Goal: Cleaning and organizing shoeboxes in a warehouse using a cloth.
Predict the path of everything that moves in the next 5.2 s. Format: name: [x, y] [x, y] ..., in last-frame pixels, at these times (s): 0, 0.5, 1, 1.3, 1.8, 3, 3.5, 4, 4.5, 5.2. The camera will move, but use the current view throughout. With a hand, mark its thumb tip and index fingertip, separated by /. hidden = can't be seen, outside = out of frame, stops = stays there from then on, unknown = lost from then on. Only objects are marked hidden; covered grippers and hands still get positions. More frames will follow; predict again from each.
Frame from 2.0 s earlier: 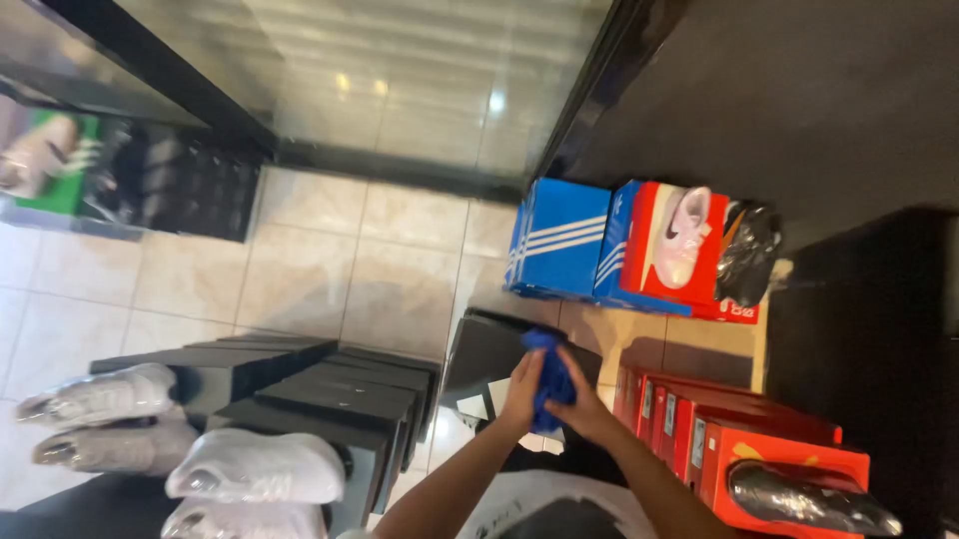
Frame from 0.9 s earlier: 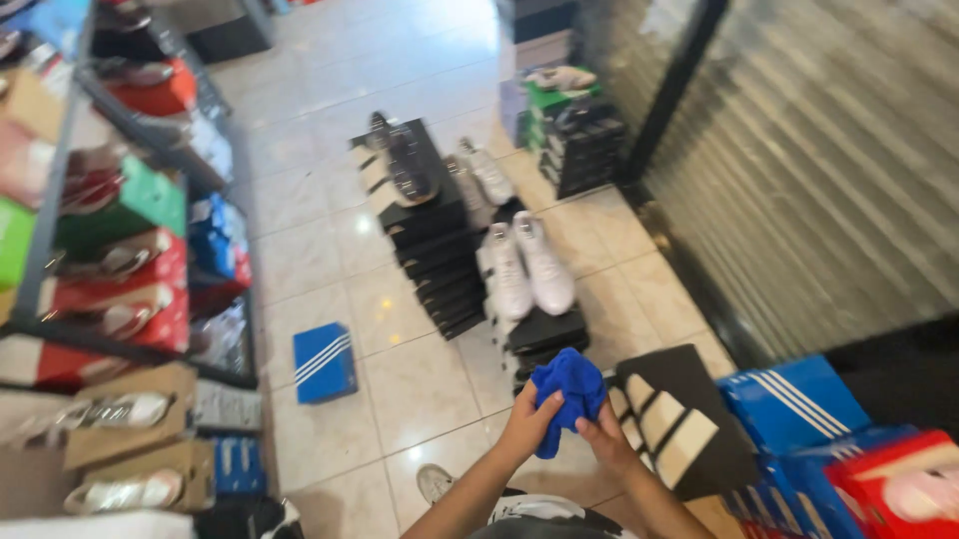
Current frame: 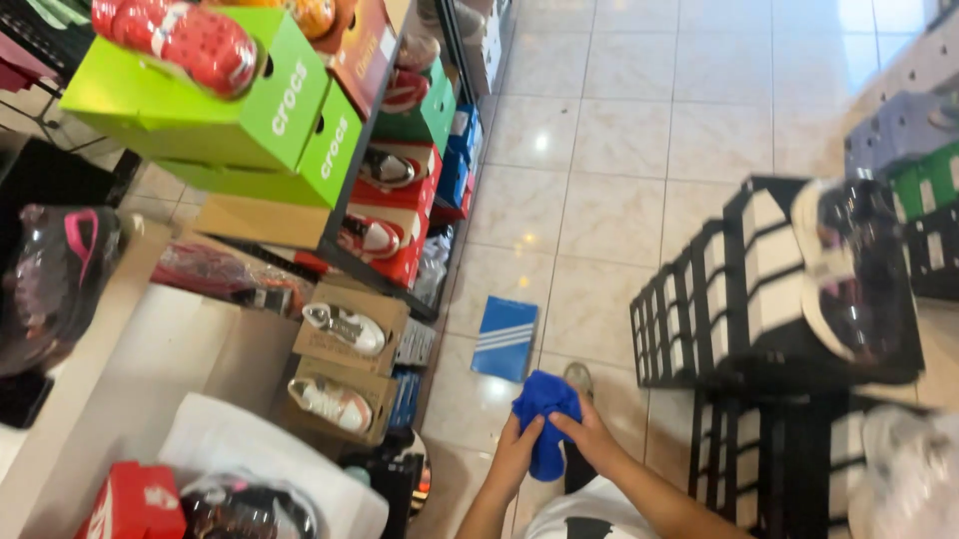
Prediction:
blue cleaning cloth: [545, 418] [526, 323] [549, 335] [534, 323] [548, 324] outside outside outside outside outside
blue Adidas shoebox: [505, 338] [505, 338] [505, 338] [516, 335] [508, 323] outside outside outside outside outside
left hand: [538, 421]/[539, 405] [514, 318]/[516, 316] [498, 361]/[479, 364] [491, 348]/[481, 377] [471, 326]/[463, 337] [715, 516]/[695, 492] outside outside outside outside
right hand: [555, 416]/[553, 383] [532, 307]/[529, 305] [550, 325]/[555, 319] [535, 316]/[543, 298] [554, 314]/[558, 307] outside outside outside outside outside

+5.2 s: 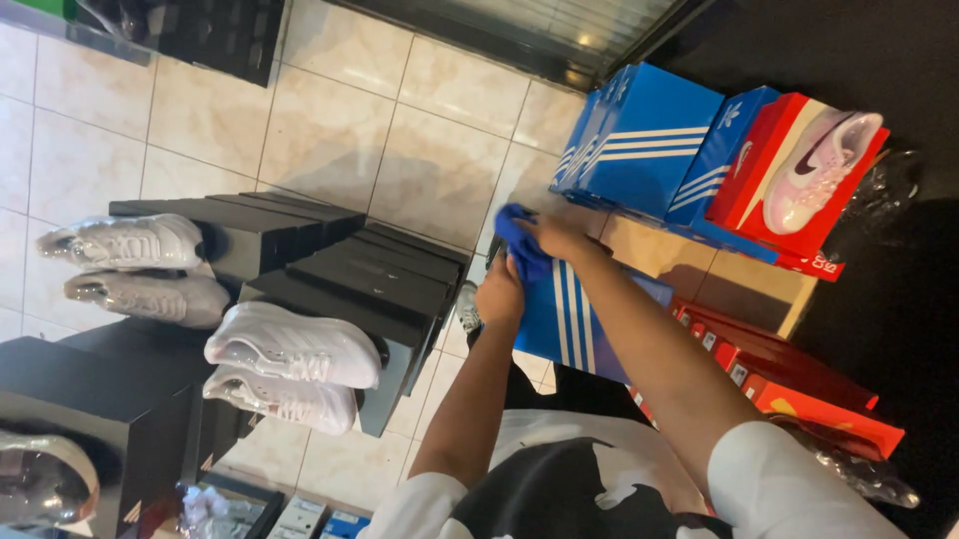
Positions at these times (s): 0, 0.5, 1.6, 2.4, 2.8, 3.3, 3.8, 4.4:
blue cleaning cloth: [521, 240] [580, 255] [525, 284] [595, 349] [546, 341] [609, 349] [521, 372] [490, 302]
left hand: [511, 260]/[504, 256] [516, 252]/[510, 252] [503, 255]/[498, 251] [539, 260]/[507, 249] [537, 256]/[505, 246] [544, 260]/[512, 248] [529, 281]/[492, 239] [503, 308]/[491, 285]
right hand: [528, 222]/[528, 232] [571, 272]/[578, 258] [521, 308]/[532, 273] [613, 373]/[633, 361] [520, 331]/[518, 331] [635, 358]/[615, 341] [514, 390]/[538, 367] [585, 348]/[665, 316]

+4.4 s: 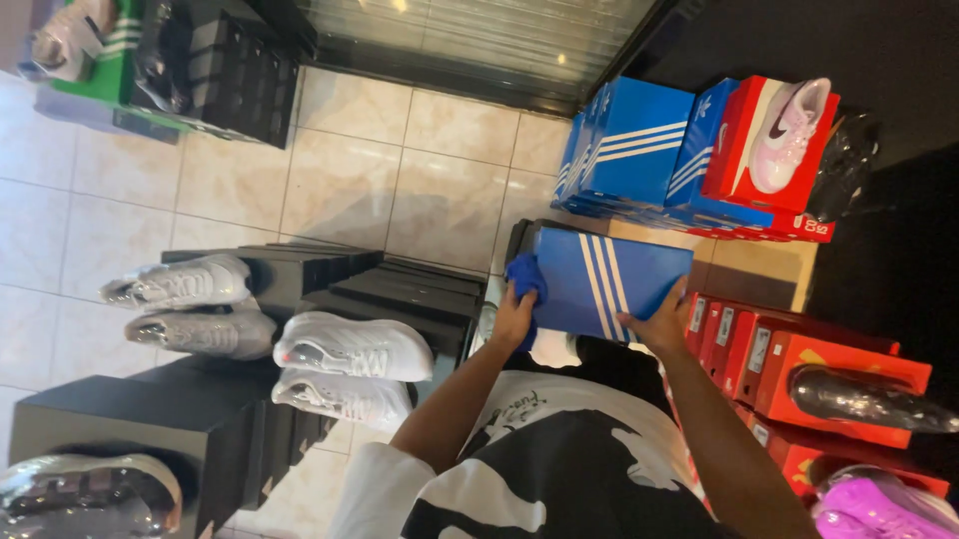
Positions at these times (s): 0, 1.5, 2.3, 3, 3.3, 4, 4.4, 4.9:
blue cleaning cloth: [523, 289] [629, 279] [635, 289] [749, 311] [679, 298] [529, 370] [548, 347] [600, 340]
blue Adidas shoebox: [607, 283] [589, 289] [598, 283] [631, 312] [618, 347] [609, 371] [608, 371] [597, 346]
left hand: [536, 290]/[521, 275] [619, 317]/[647, 291] [544, 295]/[519, 280] [541, 317]/[536, 300] [521, 385]/[528, 353] [515, 418]/[528, 405] [512, 418]/[527, 395] [507, 401]/[512, 365]
right hand: [616, 318]/[683, 279] [618, 337]/[665, 285] [622, 317]/[625, 279] [758, 310]/[736, 282] [699, 299]/[687, 278] [545, 393]/[531, 364] [556, 364]/[556, 353] [608, 355]/[595, 333]

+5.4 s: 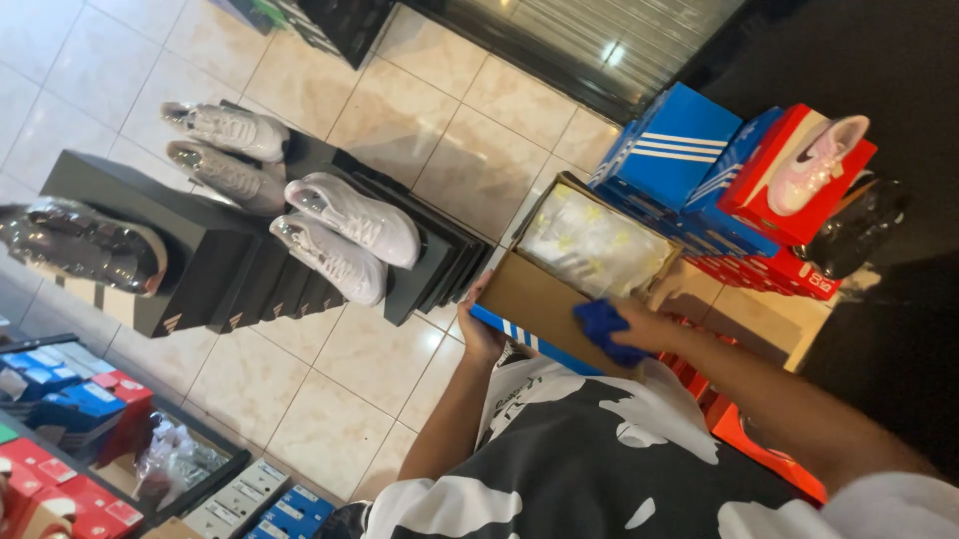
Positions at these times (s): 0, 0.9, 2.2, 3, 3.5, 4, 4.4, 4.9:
blue cleaning cloth: [610, 329] [715, 289] [710, 294] [683, 248] [649, 219] [656, 208] [654, 202] [692, 264]
blue Adidas shoebox: [575, 273] [607, 238] [641, 163] [712, 130] [698, 124] stops
left hand: [469, 298]/[484, 273] [562, 205]/[541, 185] [610, 138]/[575, 137] [711, 96]/[683, 97] [687, 92]/[670, 90] [680, 101]/[659, 106] [679, 98]/[660, 102] [615, 221]/[620, 201]
right hand: [608, 338]/[605, 302] [707, 286]/[721, 268] [724, 273]/[707, 273] [711, 205]/[705, 224] [671, 193]/[665, 206] [663, 187]/[657, 197] [660, 185]/[653, 193] [696, 250]/[686, 257]

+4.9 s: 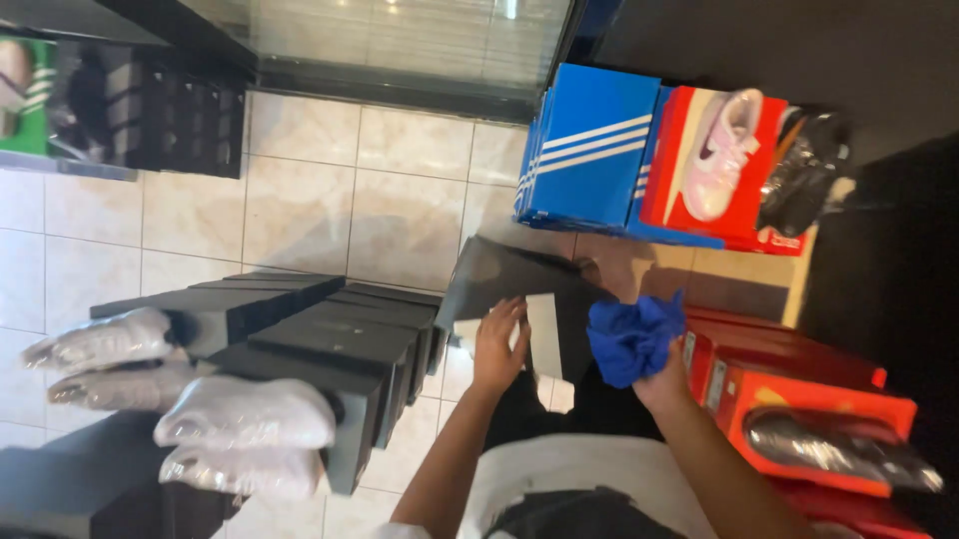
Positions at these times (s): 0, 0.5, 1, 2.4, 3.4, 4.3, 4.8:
blue cleaning cloth: [634, 337] [618, 388] [600, 349] outside outside outside outside
left hand: [530, 328]/[526, 304] [520, 390]/[516, 375] [540, 360]/[533, 364] outside outside outside outside
right hand: [633, 319]/[625, 329] [610, 376]/[615, 357] [593, 361]/[591, 317] outside outside outside outside

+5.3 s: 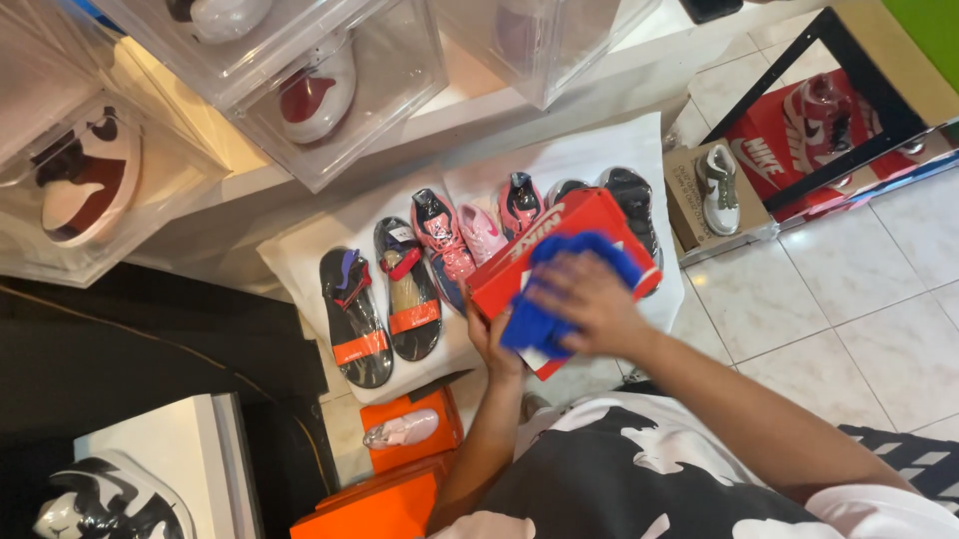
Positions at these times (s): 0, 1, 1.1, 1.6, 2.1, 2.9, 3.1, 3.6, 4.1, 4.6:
blue cleaning cloth: [566, 290] [660, 284] [715, 277] [952, 379] outside outside outside outside outside outside
small red Nike shoebox: [562, 277] [583, 308] [629, 313] [883, 354] outside outside outside outside outside outside
left hand: [511, 306]/[464, 278] [510, 303]/[504, 287] [527, 300]/[537, 292] [698, 320]/[679, 307] outside outside outside outside outside outside
right hand: [554, 341]/[526, 289] [652, 293]/[660, 251] [697, 254]/[675, 239] [930, 375]/[953, 371] outside outside [904, 469]/outside outside outside outside

